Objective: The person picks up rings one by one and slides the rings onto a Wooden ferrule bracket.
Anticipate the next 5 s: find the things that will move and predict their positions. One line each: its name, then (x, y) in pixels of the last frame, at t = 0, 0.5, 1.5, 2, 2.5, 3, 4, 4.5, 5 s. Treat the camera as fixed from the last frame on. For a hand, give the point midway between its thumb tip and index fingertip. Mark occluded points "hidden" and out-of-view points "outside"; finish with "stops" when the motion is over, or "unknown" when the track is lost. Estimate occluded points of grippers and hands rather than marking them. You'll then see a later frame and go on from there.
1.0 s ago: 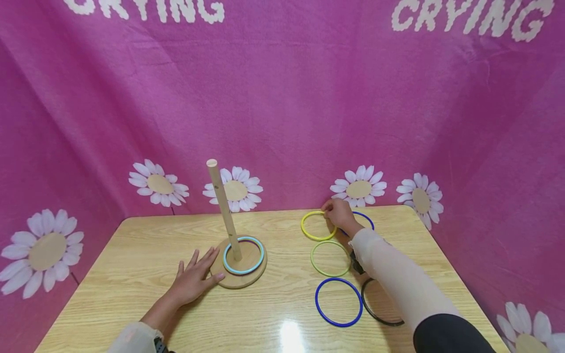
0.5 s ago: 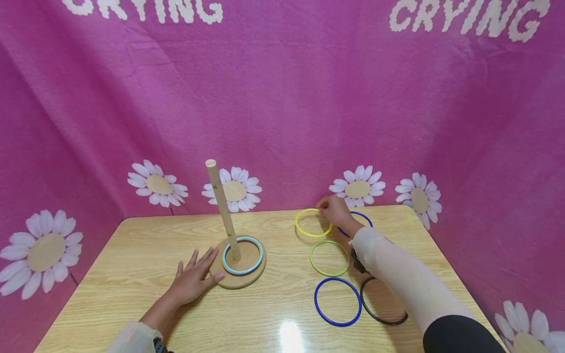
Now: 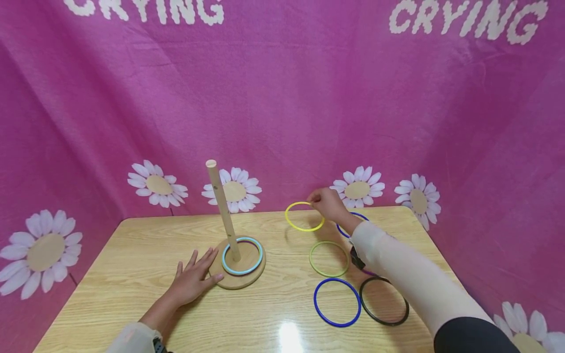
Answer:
yellow plastic ring: (305, 217) (293, 206) (249, 168) (225, 174) (231, 202) (236, 225) (242, 254) stops
right hand: (313, 202) (302, 192) (261, 152) (240, 157) (245, 183) (251, 207) (260, 234) stops

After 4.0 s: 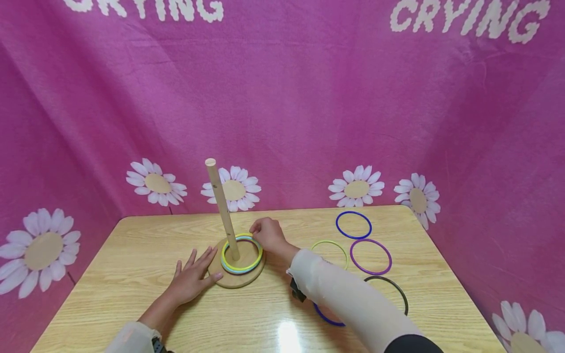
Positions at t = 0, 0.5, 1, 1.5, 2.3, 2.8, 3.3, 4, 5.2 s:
light green plastic ring: (328, 258) (328, 258) (328, 258) (328, 258) (328, 258) (328, 258) (328, 258) (327, 259) (316, 240)
right hand: (259, 232) (259, 234) (260, 232) (272, 232) (310, 234) (326, 238) (326, 240) (327, 241) (321, 223)

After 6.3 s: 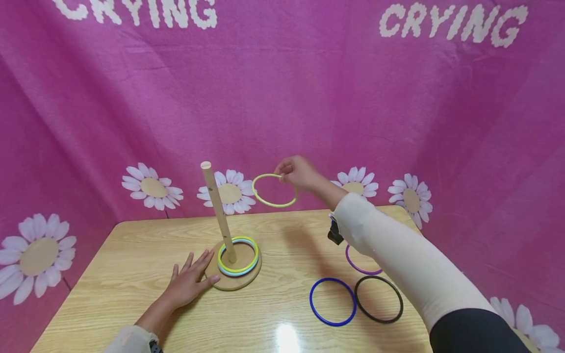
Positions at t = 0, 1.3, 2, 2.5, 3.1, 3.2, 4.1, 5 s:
light green plastic ring: (275, 190) (221, 184) (233, 229) (237, 248) (238, 254) stops
right hand: (282, 178) (238, 170) (248, 212) (254, 230) (258, 239) (258, 239) (263, 238) (290, 246)

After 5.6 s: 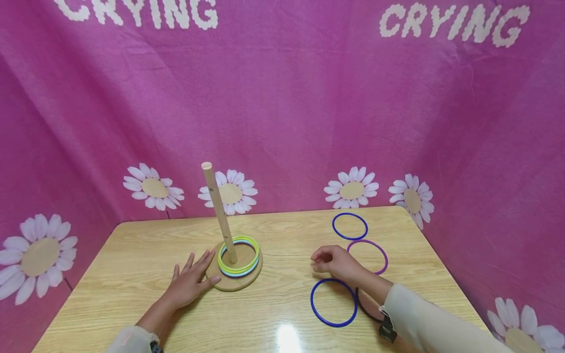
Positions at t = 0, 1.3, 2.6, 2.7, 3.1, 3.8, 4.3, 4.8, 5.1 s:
blue plastic ring: (334, 302) (334, 301) (323, 285) (321, 281) (304, 257) (275, 220) (253, 188) (224, 169) (220, 175)
right hand: (314, 261) (326, 276) (322, 262) (321, 259) (306, 236) (279, 201) (262, 169) (239, 152) (237, 160)

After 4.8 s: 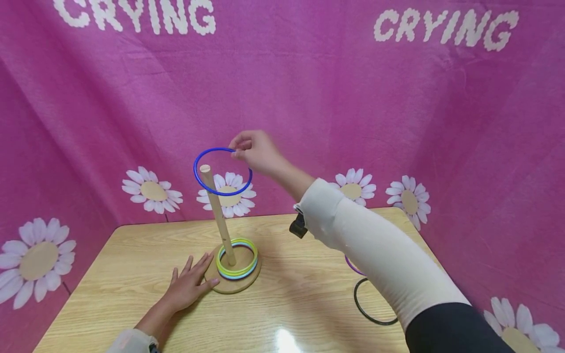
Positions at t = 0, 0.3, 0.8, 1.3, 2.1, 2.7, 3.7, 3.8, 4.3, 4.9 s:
blue plastic ring: (222, 172) (219, 178) (227, 204) (232, 233) (237, 254) stops
right hand: (237, 155) (235, 162) (242, 188) (247, 216) (255, 238) (255, 239) (267, 232) (272, 231) (299, 225) (339, 212)

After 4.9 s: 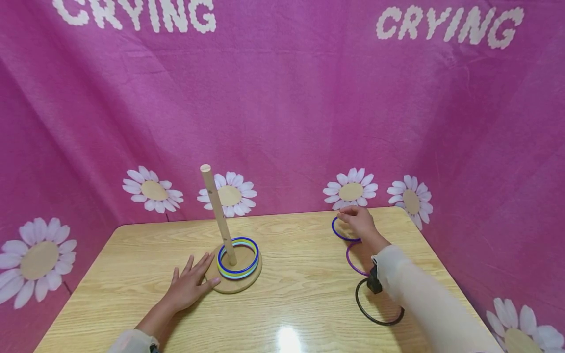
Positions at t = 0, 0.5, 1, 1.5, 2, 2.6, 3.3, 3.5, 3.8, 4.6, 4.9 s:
blue plastic ring: (350, 227) (350, 227) (350, 228) (350, 229) (350, 230) (346, 224) (330, 222) (323, 220) (312, 215) (273, 194) (256, 180)
right hand: (340, 211) (359, 213) (362, 220) (361, 222) (362, 221) (359, 218) (342, 213) (335, 211) (325, 206) (286, 182) (271, 169)

